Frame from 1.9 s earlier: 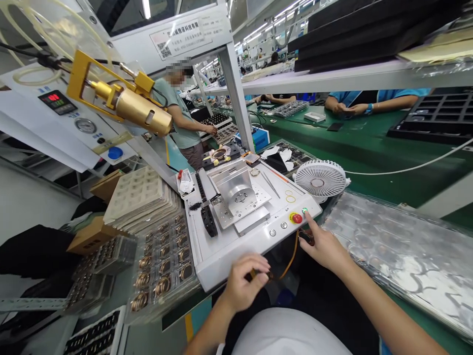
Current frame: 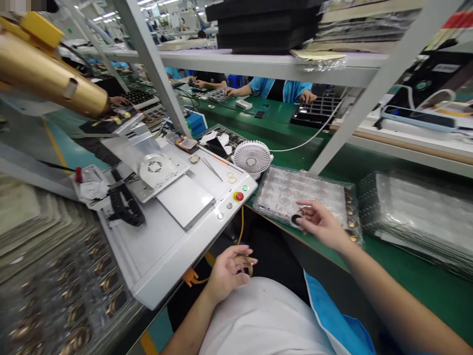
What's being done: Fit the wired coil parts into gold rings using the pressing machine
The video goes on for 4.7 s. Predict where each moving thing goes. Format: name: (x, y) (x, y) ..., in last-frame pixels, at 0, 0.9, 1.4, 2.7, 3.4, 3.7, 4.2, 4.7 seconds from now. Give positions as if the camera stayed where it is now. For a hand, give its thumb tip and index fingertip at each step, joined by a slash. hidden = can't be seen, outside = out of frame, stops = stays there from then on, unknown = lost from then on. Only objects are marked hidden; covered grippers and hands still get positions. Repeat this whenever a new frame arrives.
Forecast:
gold ring: (245, 266) (219, 270) (214, 281) (222, 263) (220, 266) (222, 265) (220, 266) (209, 257)
black wired coil part: (297, 219) (222, 238) (208, 243) (232, 242) (223, 263) (224, 264) (220, 266) (210, 256)
left hand: (249, 280)/(247, 247) (215, 286)/(221, 243) (218, 301)/(208, 247) (232, 281)/(216, 244) (229, 286)/(213, 256) (229, 284)/(215, 255) (227, 283)/(212, 257) (215, 266)/(202, 249)
right hand: (297, 217)/(295, 204) (225, 246)/(230, 251) (213, 200)/(219, 193) (225, 244)/(234, 245) (220, 271)/(229, 254) (220, 271)/(226, 251) (211, 271)/(225, 262) (204, 255)/(218, 244)

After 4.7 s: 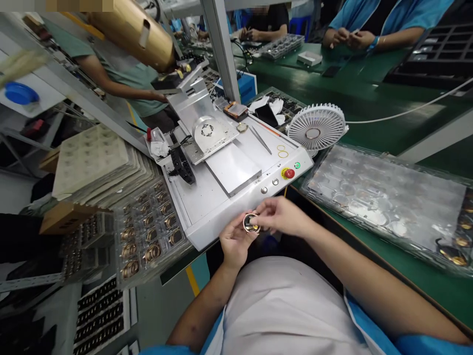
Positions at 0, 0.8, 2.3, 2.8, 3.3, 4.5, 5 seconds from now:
gold ring: hidden hidden (148, 258) (146, 261) (135, 256) (187, 82) (192, 50)
left hand: (256, 233)/(244, 215) (263, 232)/(243, 206) (273, 239)/(269, 236) (168, 266)/(156, 266) (152, 244)/(152, 253) (209, 124)/(206, 92) (247, 221)/(253, 212)
right hand: (247, 220)/(260, 214) (248, 201)/(263, 204) unknown

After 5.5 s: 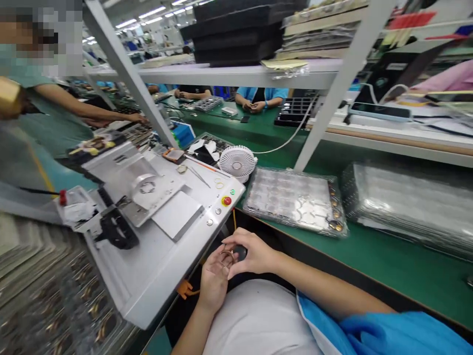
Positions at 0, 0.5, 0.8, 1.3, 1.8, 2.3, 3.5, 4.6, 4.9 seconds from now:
gold ring: (225, 262) (230, 261) (233, 264) (218, 279) (217, 285) (213, 283) (225, 281) (211, 272) (214, 274)
black wired coil part: (335, 226) (335, 220) (335, 217) (204, 254) (192, 258) (186, 264) (187, 264) (201, 266) (198, 277)
left hand: (226, 267)/(224, 247) (229, 264)/(228, 249) (231, 268)/(230, 251) (211, 294)/(221, 248) (208, 306)/(209, 248) (208, 298)/(212, 254) (232, 291)/(206, 252) (217, 286)/(205, 261) (222, 291)/(206, 262)

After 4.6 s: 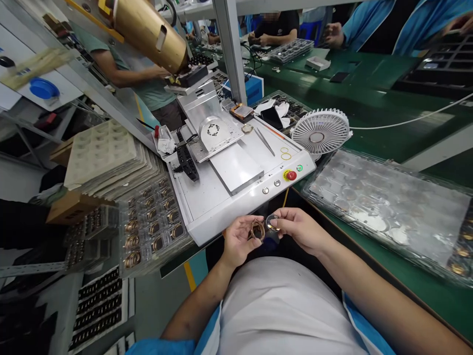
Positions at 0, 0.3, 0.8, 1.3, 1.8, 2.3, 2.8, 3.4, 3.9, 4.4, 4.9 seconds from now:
gold ring: (258, 231) (261, 233) (260, 236) (259, 235) (255, 229) (248, 225) (251, 222) (331, 233) hidden hidden hidden
black wired coil part: (273, 224) (264, 233) (262, 236) (261, 235) (256, 229) (248, 225) (251, 222) (331, 233) hidden hidden hidden
left hand: (263, 245)/(256, 220) (267, 251)/(256, 220) (265, 253)/(254, 222) (265, 252)/(253, 223) (261, 241)/(249, 218) (256, 236)/(239, 206) (259, 231)/(242, 205) (284, 254)/(286, 239) (288, 257)/(288, 248) (228, 267)/(228, 262) (245, 271)/(243, 262)
right hand: (267, 222)/(272, 225) (260, 234)/(272, 231) (260, 237)/(269, 229) (253, 235)/(268, 228) (246, 228)/(261, 231) (254, 165)/(267, 173) (249, 224)/(260, 228) (328, 235)/(341, 243) unknown

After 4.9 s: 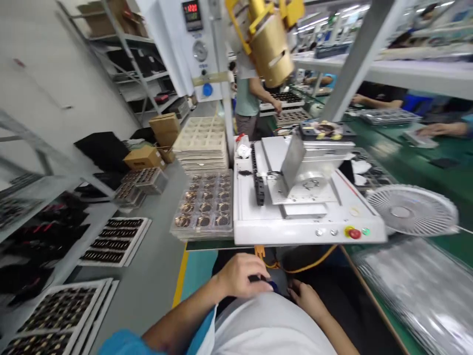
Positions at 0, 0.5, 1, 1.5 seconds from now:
clear plastic tray: (421, 296) (421, 296) (447, 315) (442, 306)
left hand: (269, 291)/(268, 281) (294, 290)/(288, 283) (297, 288)/(289, 282) (298, 287)/(290, 282)
right hand: (288, 289)/(287, 292) outside outside outside

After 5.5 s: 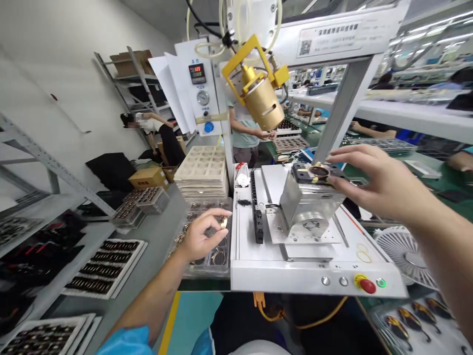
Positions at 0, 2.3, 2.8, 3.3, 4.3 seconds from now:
gold ring: (319, 172) hidden hidden (332, 339) (318, 328)
gold ring: (223, 223) (324, 171) (324, 171) (324, 171) hidden
left hand: (225, 229)/(220, 235) (326, 276)/(315, 246) unknown

